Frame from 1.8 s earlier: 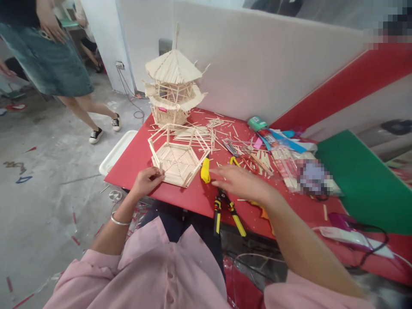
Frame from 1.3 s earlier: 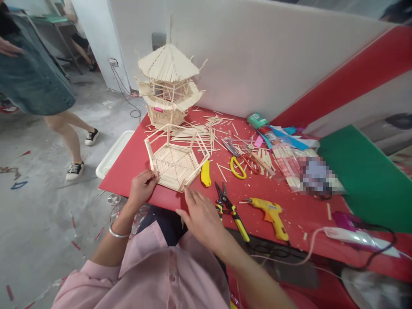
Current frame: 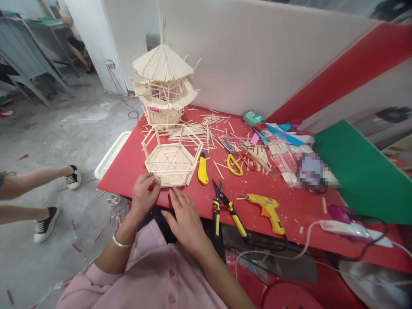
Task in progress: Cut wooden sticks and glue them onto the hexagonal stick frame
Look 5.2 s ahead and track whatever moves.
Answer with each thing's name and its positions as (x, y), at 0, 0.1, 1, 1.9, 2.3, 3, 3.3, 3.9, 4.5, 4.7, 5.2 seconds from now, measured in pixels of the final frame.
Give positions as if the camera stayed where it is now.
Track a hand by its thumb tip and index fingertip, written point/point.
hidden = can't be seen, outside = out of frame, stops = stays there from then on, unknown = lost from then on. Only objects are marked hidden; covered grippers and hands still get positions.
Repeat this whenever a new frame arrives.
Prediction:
yellow utility knife: (203, 170) (203, 170) (204, 167) (224, 139) stops
yellow hot glue gun: (268, 209) (268, 209) (268, 209) (268, 209) (268, 209) (266, 202) (230, 177) (271, 205) stops
left hand: (159, 180)/(160, 185) (158, 179)/(158, 184) (158, 181)/(159, 186) (161, 185)/(164, 185) (192, 195)/(203, 198) (203, 236)/(205, 234) (205, 240)/(208, 239) (176, 218)/(179, 218) (137, 171)/(136, 154) (146, 167)/(149, 156) (157, 178)/(160, 181)
right hand: (164, 210)/(169, 189) (166, 211)/(169, 191) (204, 173)/(204, 161) (244, 127)/(232, 134) (202, 223)/(197, 238) (271, 216)/(272, 216) (241, 195)/(243, 181) (246, 213)/(252, 199) (174, 203)/(173, 198) (159, 197)/(159, 187) (176, 192)/(178, 180)

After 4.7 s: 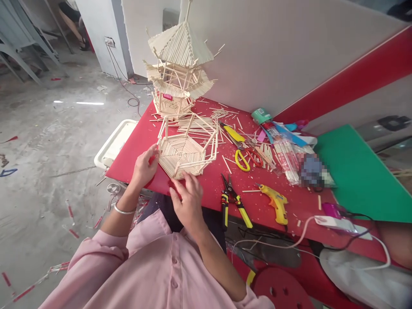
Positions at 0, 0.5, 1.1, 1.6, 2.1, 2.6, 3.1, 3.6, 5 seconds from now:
left hand: (157, 158)/(160, 146) (169, 169)/(171, 172) (169, 170)/(171, 170) (167, 171)/(172, 169) (167, 171)/(171, 169) (166, 170)/(169, 169) (164, 168)/(168, 169) (159, 165)/(162, 161) (161, 168)/(163, 163)
right hand: (171, 188)/(170, 178) (187, 184)/(189, 172) (187, 185)/(190, 173) (188, 186)/(189, 173) (188, 185)/(189, 173) (187, 186)/(189, 173) (188, 187)/(190, 174) (189, 186)/(199, 170) (191, 182)/(194, 172)

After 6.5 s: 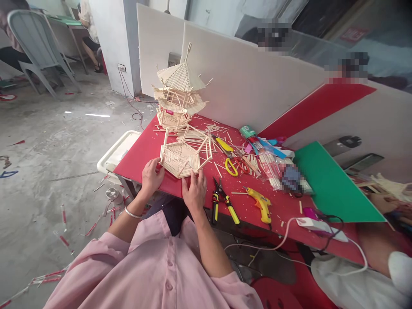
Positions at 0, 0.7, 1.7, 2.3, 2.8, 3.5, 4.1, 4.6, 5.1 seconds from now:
left hand: (161, 168)/(163, 160) (160, 167)/(160, 158) (169, 169)/(169, 168) stops

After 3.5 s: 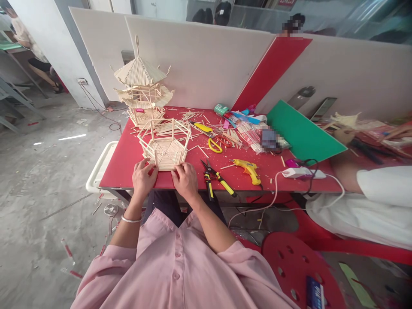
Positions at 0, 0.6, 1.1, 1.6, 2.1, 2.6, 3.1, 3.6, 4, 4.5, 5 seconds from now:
long wooden stick: hidden hidden hidden hidden hidden hidden hidden hidden hidden (199, 122) (194, 141)
left hand: (156, 167)/(156, 167) (156, 166)/(156, 166) (156, 167)/(157, 166) (156, 167)/(157, 166) (156, 167)/(157, 166) (154, 166)/(155, 165) (159, 166)/(160, 166) (174, 170)/(173, 162) (176, 170)/(178, 166) (179, 165)/(176, 169) (169, 164)/(169, 172)
right hand: (173, 171)/(173, 166) (173, 171)/(173, 166) (173, 171)/(173, 167) (173, 172)/(173, 167) (173, 172)/(173, 167) (174, 172)/(171, 169) (198, 145)/(195, 146) (190, 132)/(192, 134) (193, 134)/(194, 135) (200, 131)/(199, 131) (193, 143)/(194, 146)

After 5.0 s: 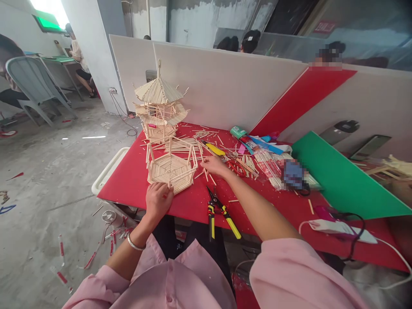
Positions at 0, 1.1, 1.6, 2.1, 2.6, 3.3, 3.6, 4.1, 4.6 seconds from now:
long wooden stick: (203, 163) (194, 165) (194, 164) (201, 162) (209, 160) (187, 168) (192, 169) (199, 166) (194, 167)
left hand: (170, 186)/(169, 194) (169, 188)/(167, 186) (162, 182)/(164, 185) (162, 183)/(164, 183) (158, 182)/(160, 178) (130, 165)/(138, 166) (139, 142)/(141, 143) (150, 129)/(152, 132) unknown
right hand: (201, 165)/(202, 168) (192, 163)/(195, 167) (193, 166)/(195, 166) (192, 164)/(196, 167) (206, 159)/(209, 162) (192, 169)/(194, 172) (199, 166)/(200, 170) (208, 170)/(208, 173) (204, 171)/(204, 174)

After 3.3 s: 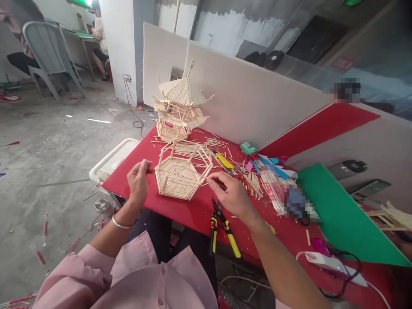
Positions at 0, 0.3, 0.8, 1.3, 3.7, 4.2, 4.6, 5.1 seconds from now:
long wooden stick: (202, 177) (206, 178) (213, 176) (208, 176) (195, 182) (185, 174) (186, 173) (195, 169)
left hand: (144, 161)/(150, 163) (153, 137)/(154, 139) (164, 126)/(165, 129) unknown
right hand: (209, 179)/(208, 182) (215, 177)/(215, 180) (224, 183)/(222, 186) (219, 183)/(218, 186) (214, 187)/(208, 183) (205, 181)/(199, 178) (210, 185)/(202, 180) (207, 188)/(206, 194)

